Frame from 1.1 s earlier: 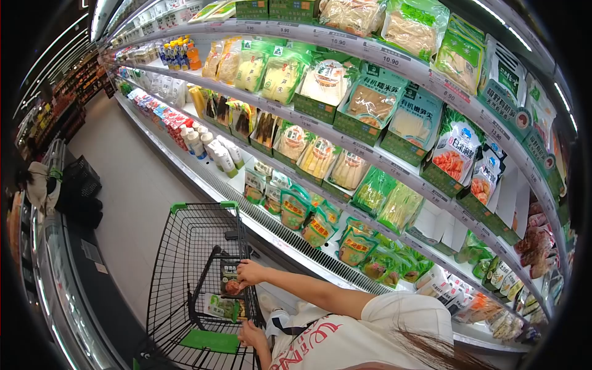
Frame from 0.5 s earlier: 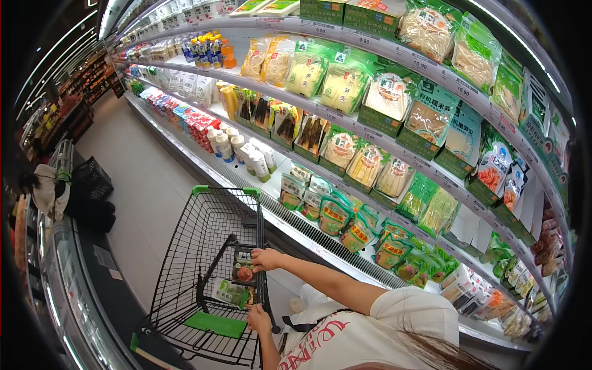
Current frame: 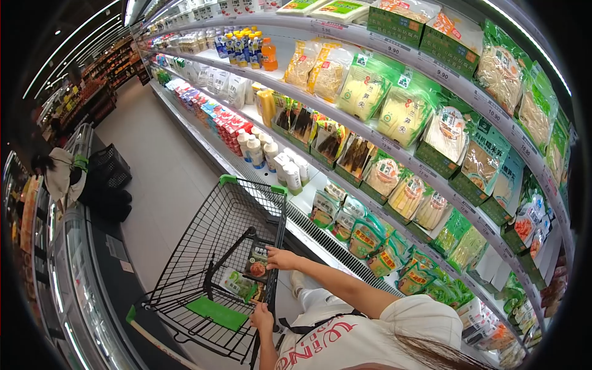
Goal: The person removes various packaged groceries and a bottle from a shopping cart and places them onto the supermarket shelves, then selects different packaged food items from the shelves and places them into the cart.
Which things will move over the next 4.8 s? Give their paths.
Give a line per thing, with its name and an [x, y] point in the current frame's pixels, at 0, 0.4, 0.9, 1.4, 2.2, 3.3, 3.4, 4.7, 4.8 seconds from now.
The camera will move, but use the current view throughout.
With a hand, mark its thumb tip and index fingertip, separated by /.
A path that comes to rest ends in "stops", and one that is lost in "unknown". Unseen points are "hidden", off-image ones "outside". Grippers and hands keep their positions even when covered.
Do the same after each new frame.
black wire shopping cart with green trim: [225, 270] [228, 236] [247, 237] [269, 226] [269, 226] [269, 226] [269, 226] [211, 234] [213, 227]
green and yellow pouch of bamboo shoots: [558, 148] [558, 148] [558, 148] [561, 149] [560, 152] [282, 226] [251, 236] [197, 228] [197, 228]
left hand: [264, 304]/[267, 305] [247, 293]/[248, 296] [295, 259]/[289, 252] [520, 138]/[526, 121] [552, 179]/[550, 165] [265, 237]/[257, 233] [236, 243]/[231, 239] [254, 290]/[253, 275] [253, 290]/[252, 274]
right hand: [268, 270]/[270, 265] [253, 260]/[253, 254] [364, 227]/[370, 212] [552, 139]/[553, 140] [564, 167]/[563, 175] [283, 224]/[283, 225] [250, 234]/[250, 234] [251, 266]/[253, 260] [249, 265]/[251, 259]

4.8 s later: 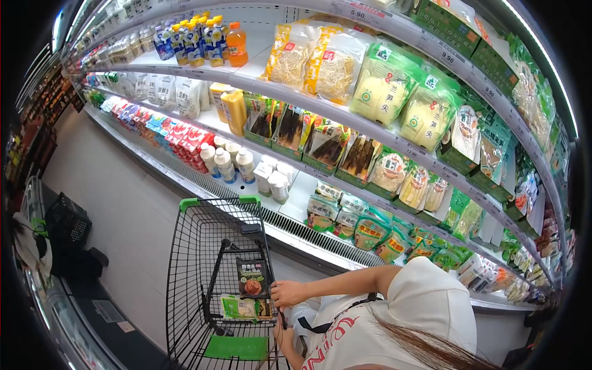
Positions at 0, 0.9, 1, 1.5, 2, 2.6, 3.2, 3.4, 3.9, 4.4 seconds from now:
black wire shopping cart with green trim: [222, 285] [172, 258] [168, 253] [160, 227] [157, 251] stops
white rice cake pack with green label: outside outside outside outside outside outside [179, 164] [158, 202] [179, 264] [177, 264]
left hand: [289, 328]/[280, 313] [221, 288]/[220, 282] [217, 282]/[211, 276] [194, 258]/[188, 251] outside outside [164, 180]/[162, 176] [150, 217]/[150, 217] [183, 271]/[186, 271] [185, 268]/[190, 266]
right hand: [282, 311]/[280, 304] [213, 271]/[207, 261] [206, 266]/[200, 256] [182, 228]/[178, 218] outside outside [188, 157]/[191, 155] [162, 194]/[167, 194] [178, 257]/[178, 249] [174, 257]/[174, 252]

